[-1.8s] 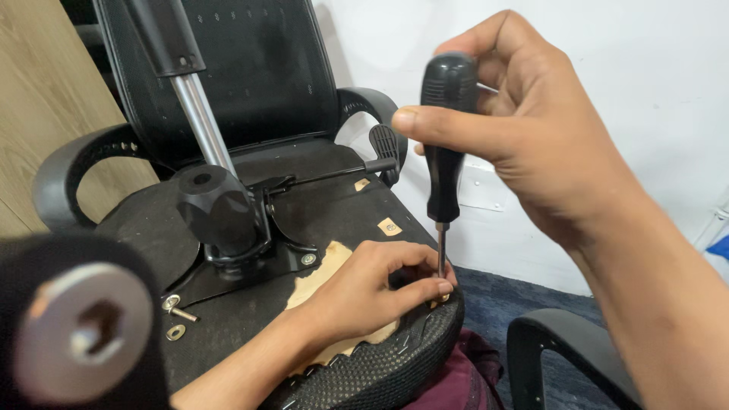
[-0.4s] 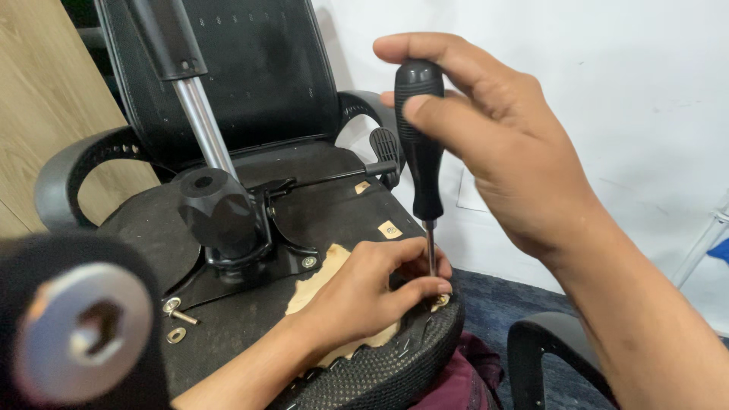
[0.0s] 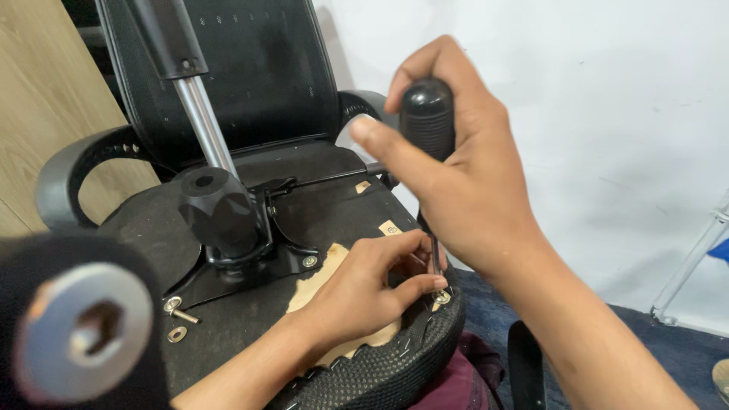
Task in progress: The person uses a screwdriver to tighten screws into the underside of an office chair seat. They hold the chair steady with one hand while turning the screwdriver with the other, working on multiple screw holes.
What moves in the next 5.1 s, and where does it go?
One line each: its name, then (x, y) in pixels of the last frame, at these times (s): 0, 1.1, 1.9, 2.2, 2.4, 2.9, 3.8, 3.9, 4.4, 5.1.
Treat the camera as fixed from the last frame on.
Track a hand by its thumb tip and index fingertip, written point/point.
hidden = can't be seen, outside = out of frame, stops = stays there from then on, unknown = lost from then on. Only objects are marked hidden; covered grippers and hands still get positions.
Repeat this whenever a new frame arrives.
black-handled screwdriver: (429, 148) (443, 167) (448, 168) (447, 166) (445, 168) (436, 169) (435, 170) (439, 169) (446, 167) (431, 167)
left hand: (442, 284)/(439, 270) (436, 271)/(444, 260) (435, 270)/(446, 254) (434, 268)/(447, 253) (435, 270)/(447, 253) (435, 269)/(445, 256) (436, 260)/(446, 270) (436, 261)/(452, 265) (437, 270)/(451, 264) (438, 275)/(450, 273)
right hand: (362, 130)/(404, 110) (423, 113)/(426, 53) (430, 123)/(428, 62) (430, 119)/(428, 57) (425, 124)/(423, 63) (436, 125)/(409, 59) (427, 128)/(428, 57) (438, 127)/(430, 66) (451, 117)/(429, 51) (433, 126)/(422, 45)

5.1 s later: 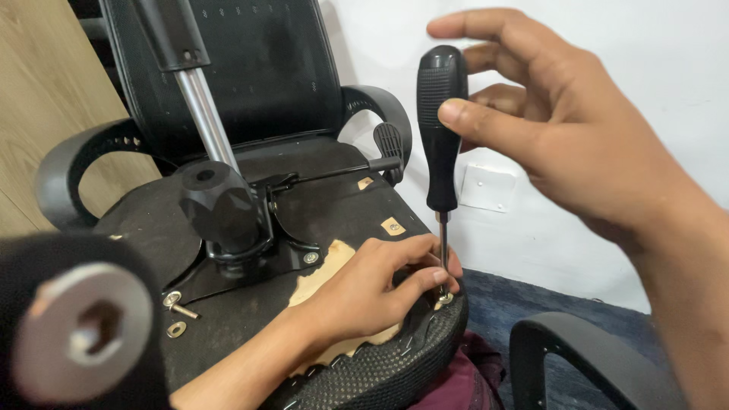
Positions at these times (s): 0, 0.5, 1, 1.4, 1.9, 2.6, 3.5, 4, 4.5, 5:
black-handled screwdriver: (441, 163) (458, 180) (461, 166) (461, 162) (466, 164) (458, 161) (440, 171) (438, 162) (444, 168) (444, 166)
left hand: (445, 274)/(457, 271) (445, 276)/(455, 266) (449, 296)/(459, 273) (446, 297)/(457, 280) (445, 295)/(455, 284) (447, 298)/(460, 271) (454, 282)/(457, 270) (446, 274)/(460, 261) (453, 276)/(466, 256) (455, 285)/(465, 254)
right hand: (443, 120)/(433, 35) (417, 146)/(450, 38) (416, 126)/(447, 59) (443, 96)/(442, 45) (433, 93)/(484, 45) (451, 94)/(449, 47) (404, 87)/(462, 53) (426, 90)/(422, 58) (406, 85)/(400, 54) (415, 87)/(442, 43)

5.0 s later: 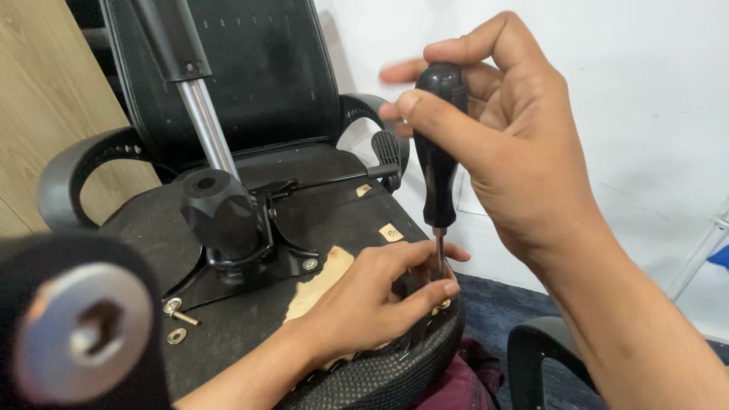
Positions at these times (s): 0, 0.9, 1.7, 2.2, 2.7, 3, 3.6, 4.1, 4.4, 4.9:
left hand: (450, 290)/(460, 260) (446, 275)/(466, 247) (438, 275)/(457, 260) (446, 281)/(439, 284) (454, 298)/(446, 287) (446, 290)/(443, 286) (446, 281)/(448, 280) (446, 291)/(450, 279) (443, 283)/(449, 278) (451, 290)/(445, 258)
right hand: (410, 99)/(435, 58) (423, 102)/(405, 65) (435, 94)/(415, 63) (394, 111)/(432, 71) (399, 98)/(451, 59) (409, 98)/(396, 69) (414, 77)/(422, 75) (418, 93)/(445, 71) (444, 74)/(407, 77) (415, 97)/(458, 56)

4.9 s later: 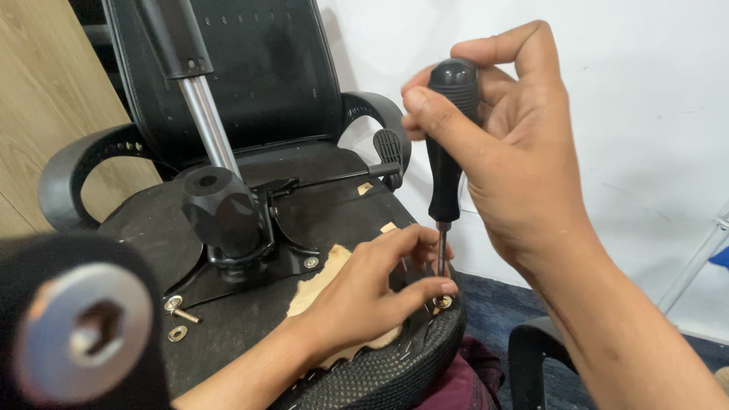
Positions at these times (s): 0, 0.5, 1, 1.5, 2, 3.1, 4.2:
black-handled screwdriver: (445, 174) (432, 171) (433, 175) (436, 169) (446, 169) (436, 195) (426, 170)
left hand: (452, 288)/(447, 257) (443, 272)/(452, 265) (450, 284)/(448, 275) (444, 278)/(459, 267) (441, 276)/(459, 270) (452, 276)/(444, 279) (439, 271)/(451, 271)
right hand: (418, 94)/(462, 53) (458, 85)/(407, 72) (401, 105)/(449, 59) (433, 94)/(419, 63) (430, 102)/(462, 65) (383, 119)/(415, 85) (436, 94)/(429, 26)

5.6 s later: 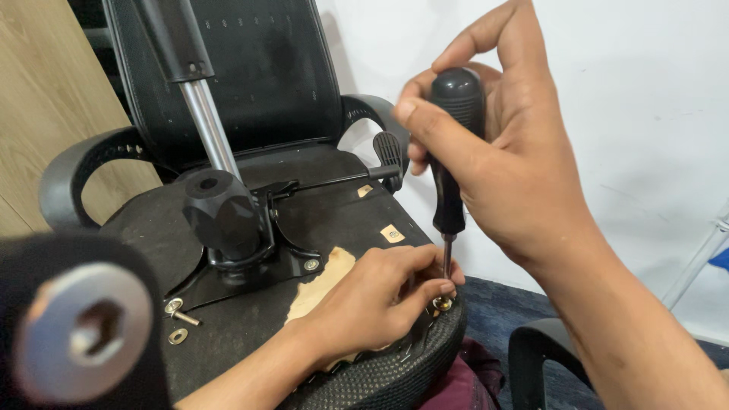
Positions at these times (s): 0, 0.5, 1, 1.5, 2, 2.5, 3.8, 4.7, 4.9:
black-handled screwdriver: (447, 184) (447, 171) (451, 174) (438, 180) (451, 175) (439, 176) (325, 319) (420, 171) (427, 170)
left hand: (447, 287)/(452, 283) (443, 278)/(463, 263) (448, 301)/(451, 289) (445, 307)/(452, 293) (451, 312)/(451, 298) (444, 307)/(453, 296) (422, 297)/(432, 291) (442, 304)/(455, 281) (443, 304)/(457, 280)
right hand: (406, 107)/(447, 64) (449, 97)/(422, 68) (491, 54)/(423, 81) (399, 111)/(429, 73) (480, 74)/(416, 68) (415, 106)/(432, 64) (315, 217)/(314, 173) (412, 131)/(407, 57) (417, 126)/(415, 52)

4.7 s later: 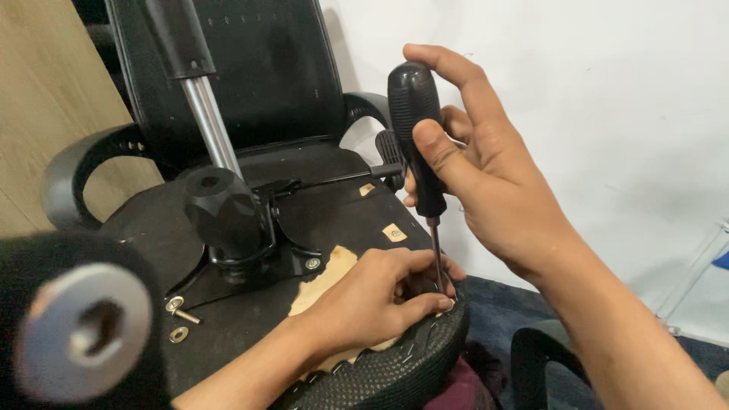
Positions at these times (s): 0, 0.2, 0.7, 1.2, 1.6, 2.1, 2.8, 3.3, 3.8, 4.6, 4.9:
black-handled screwdriver: (424, 171) (431, 170) (435, 170) (438, 168) (437, 168) (455, 173) (437, 169) (449, 177) (460, 174) (469, 177) (461, 169)
right hand: (416, 131)/(411, 57) (420, 126)/(419, 52) (432, 122)/(426, 52) (432, 126)/(435, 41) (428, 124)/(428, 45) (415, 127)/(456, 51) (435, 108)/(416, 51) (414, 116)/(449, 65) (433, 97)/(483, 50) (424, 103)/(457, 71) (477, 75)/(441, 41)

